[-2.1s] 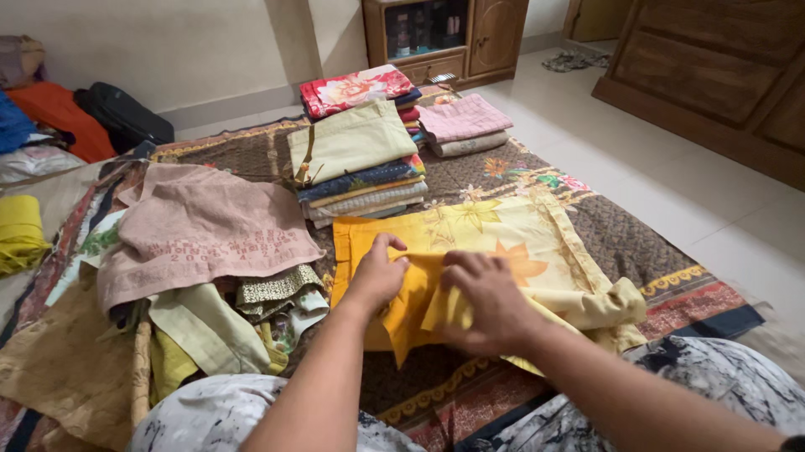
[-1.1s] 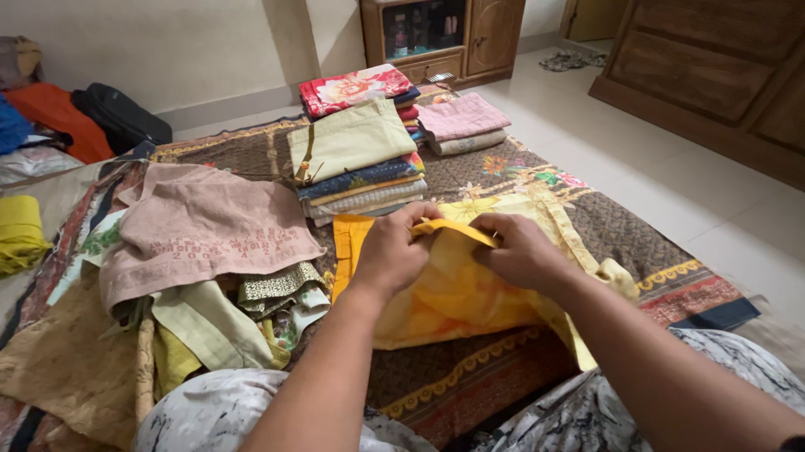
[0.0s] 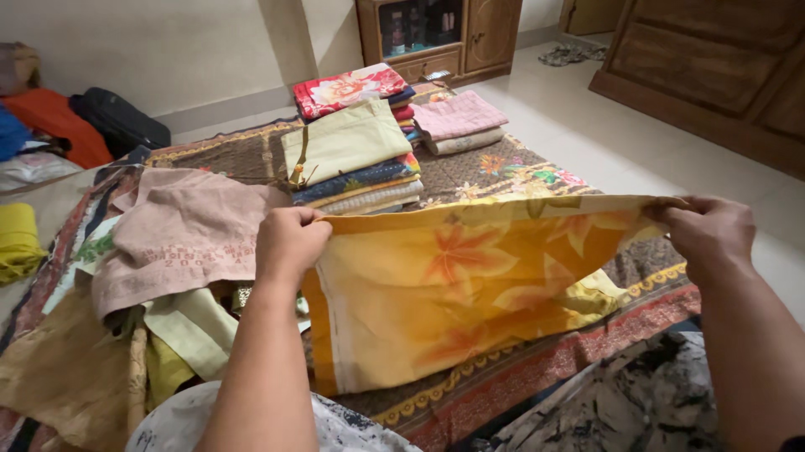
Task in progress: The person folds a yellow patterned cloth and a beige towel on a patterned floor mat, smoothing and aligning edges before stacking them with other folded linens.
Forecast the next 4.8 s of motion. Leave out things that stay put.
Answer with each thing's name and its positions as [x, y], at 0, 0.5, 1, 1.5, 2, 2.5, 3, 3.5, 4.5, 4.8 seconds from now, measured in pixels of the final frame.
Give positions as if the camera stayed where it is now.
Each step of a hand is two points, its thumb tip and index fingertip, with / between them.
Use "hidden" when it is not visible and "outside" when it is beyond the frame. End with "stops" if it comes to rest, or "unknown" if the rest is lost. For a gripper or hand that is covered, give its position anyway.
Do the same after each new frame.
yellow floral pillowcase: [468, 282] [460, 273] [459, 278] [459, 269] [459, 270] [460, 258] [453, 264] [468, 260] [454, 274] [460, 274]
left hand: [324, 227]/[326, 222] [306, 229]/[301, 224] [312, 225]/[310, 216] [317, 214]/[314, 208] [324, 220]/[309, 213] [414, 246]/[391, 212] [418, 236]/[379, 209] [395, 261]/[358, 241] [372, 371]/[372, 340] [362, 349]/[366, 338]
right hand: [653, 208]/[668, 203] [605, 173]/[603, 169] [559, 187]/[558, 181] [554, 180]/[553, 175] [545, 184]/[555, 181] [396, 234]/[394, 216] [496, 195]/[518, 178] [442, 252]/[455, 227] [599, 299]/[608, 299] [603, 290]/[606, 298]

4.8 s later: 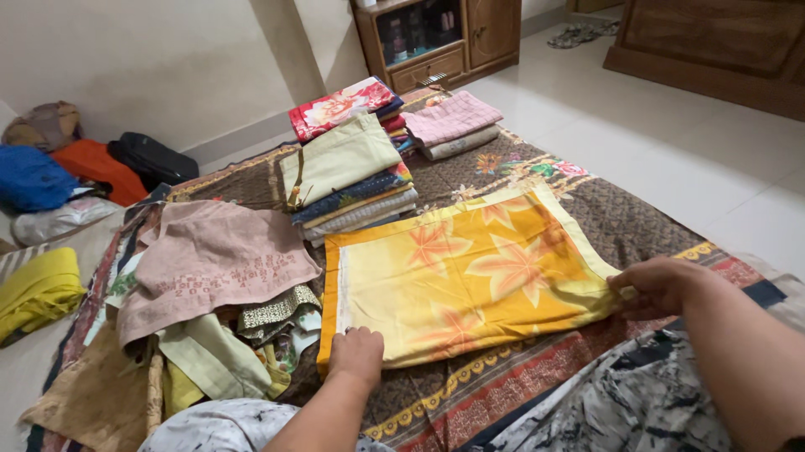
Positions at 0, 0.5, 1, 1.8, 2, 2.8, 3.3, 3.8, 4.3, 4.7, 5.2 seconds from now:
left hand: [370, 358]/[373, 348] [371, 369]/[374, 370] [370, 387]/[371, 380] [469, 375]/[452, 304] [470, 371]/[449, 301] [464, 332]/[434, 277] [470, 360]/[436, 290] [470, 360]/[436, 290] [468, 359]/[436, 291] [476, 278]/[460, 265] [383, 264]/[352, 254]
right hand: [612, 282]/[617, 291] [627, 305]/[633, 304] [642, 321]/[642, 318] [620, 262]/[621, 247] [501, 257]/[510, 241] [543, 265]/[587, 257] [490, 270]/[502, 253] [530, 241]/[574, 219] [455, 267]/[466, 239] [506, 241]/[534, 217] [505, 241]/[533, 218]

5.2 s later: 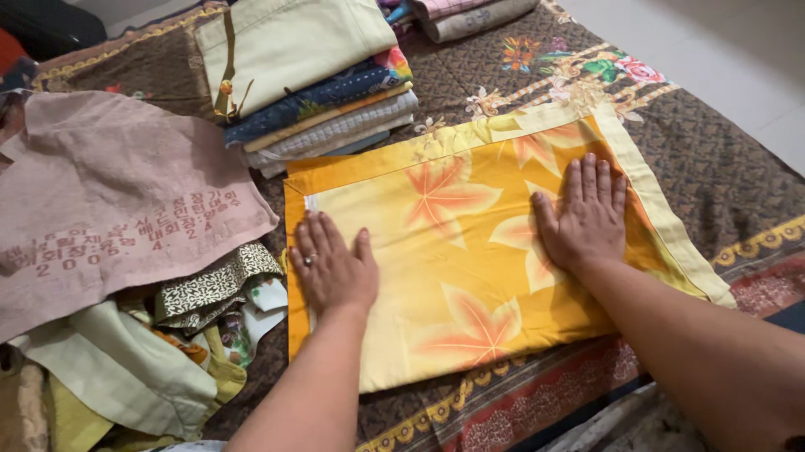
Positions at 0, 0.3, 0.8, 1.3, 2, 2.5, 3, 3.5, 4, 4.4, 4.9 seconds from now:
yellow floral pillowcase: [478, 245] [480, 243] [475, 248] [474, 244] [473, 240] [479, 240] [472, 244] [480, 242] [489, 247] [477, 253] [481, 272]
left hand: [361, 227]/[316, 209] [389, 209]/[347, 173] [386, 194]/[359, 165] [345, 202]/[312, 177] [345, 205]/[311, 181] [344, 204]/[308, 179] [345, 205]/[309, 182] [370, 193]/[323, 166] [391, 278]/[353, 245] [410, 310]/[330, 270] [427, 408]/[347, 303]
right hand: [538, 194]/[580, 158] [537, 193]/[582, 157] [535, 194]/[576, 158] [512, 173]/[558, 143] [516, 128]/[551, 94] [446, 183]/[470, 145] [533, 190]/[590, 155] [564, 195]/[627, 167] [571, 199]/[635, 173] [559, 197]/[617, 163] [449, 350]/[479, 285]

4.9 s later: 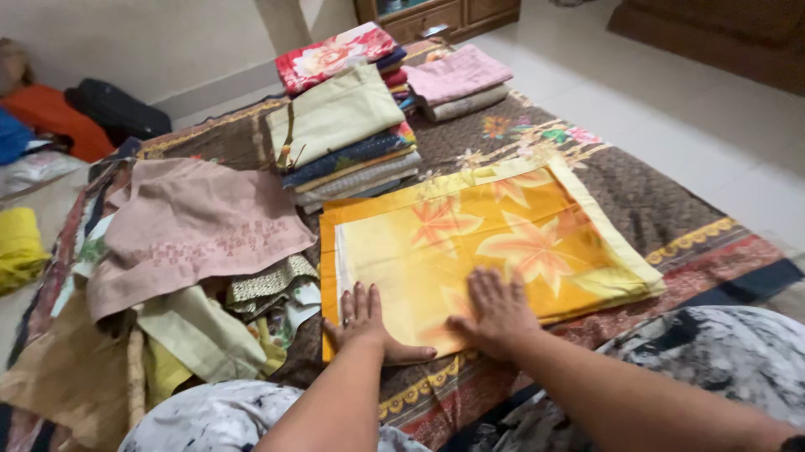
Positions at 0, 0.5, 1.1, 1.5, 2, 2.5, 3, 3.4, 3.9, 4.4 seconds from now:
yellow floral pillowcase: [472, 257] [476, 257] [475, 253] [477, 254] [476, 253] [477, 253] [466, 258] [439, 243] [429, 256] [410, 259]
left hand: [432, 359]/[370, 286] [429, 378]/[373, 293] [429, 361]/[376, 302] [393, 341]/[374, 322] [385, 338]/[376, 329] [399, 354]/[383, 350] [429, 312]/[415, 325] [372, 204]/[411, 223] [381, 240]/[359, 204] [343, 241]/[337, 219]
right hand: [448, 314]/[471, 272] [561, 277]/[595, 264] [621, 261]/[647, 264] [627, 262]/[653, 267] [640, 264]/[663, 269] [655, 262]/[676, 267] [589, 212]/[600, 219] [395, 284]/[391, 256] [385, 337]/[378, 313] [360, 361]/[354, 345]

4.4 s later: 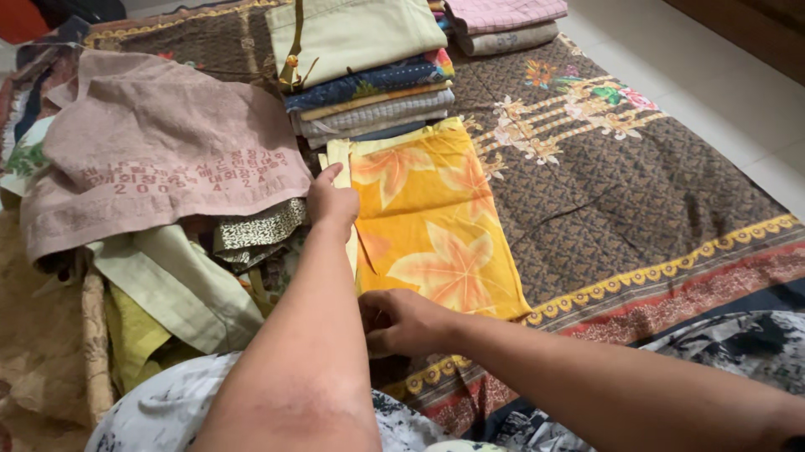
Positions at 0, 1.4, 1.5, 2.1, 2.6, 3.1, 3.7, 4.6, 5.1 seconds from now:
yellow floral pillowcase: [425, 229] [470, 235] [472, 237] [482, 223] [479, 212] [486, 211] [483, 206] [485, 215] [487, 212]
left hand: [344, 196]/[338, 169] [407, 206]/[397, 187] [413, 203]/[404, 185] [418, 172]/[408, 146] [547, 343]/[580, 304] [544, 371]/[582, 321] [549, 375]/[582, 320] [528, 321]/[565, 291] [485, 339]/[523, 298]
right hand: [366, 348]/[357, 326] [525, 221]/[515, 216] [532, 214]/[526, 217] [525, 155]/[518, 159] [508, 216]/[501, 176] [510, 173]/[502, 132] [493, 275]/[450, 252] [450, 179]/[433, 147] [418, 192]/[397, 164]

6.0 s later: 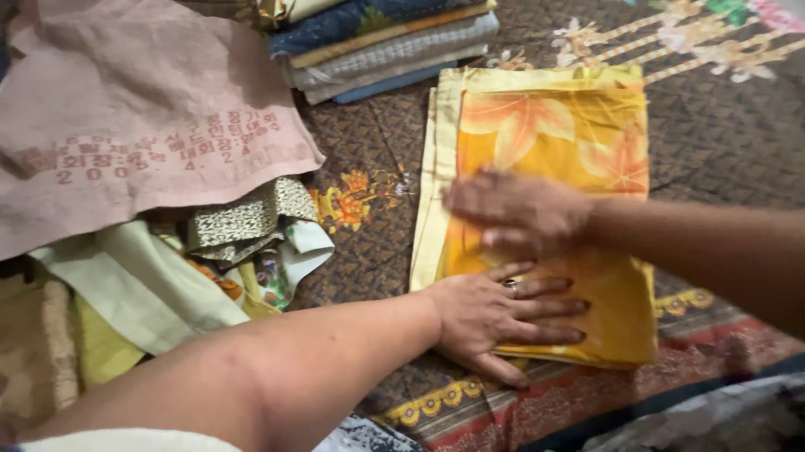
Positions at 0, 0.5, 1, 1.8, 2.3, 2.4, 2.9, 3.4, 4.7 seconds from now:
yellow floral pillowcase: [535, 213] [537, 217] [537, 214] [537, 221] [544, 257] [543, 257] [539, 254] [541, 259] [537, 249]
left hand: [522, 385]/[582, 337] [524, 384]/[581, 335] [520, 388]/[582, 336] [511, 386]/[574, 344] outside/[495, 362] [444, 432]/[480, 358] [425, 369]/[434, 334] [436, 376]/[433, 334] [429, 325]/[440, 319]
right hand: [479, 249]/[446, 199] [458, 138]/[452, 85] [558, 223]/[533, 165] [550, 175]/[557, 122] [592, 387]/[596, 257] [607, 407]/[598, 263] [646, 406]/[612, 293] [615, 396]/[605, 365] [652, 400]/[619, 344]

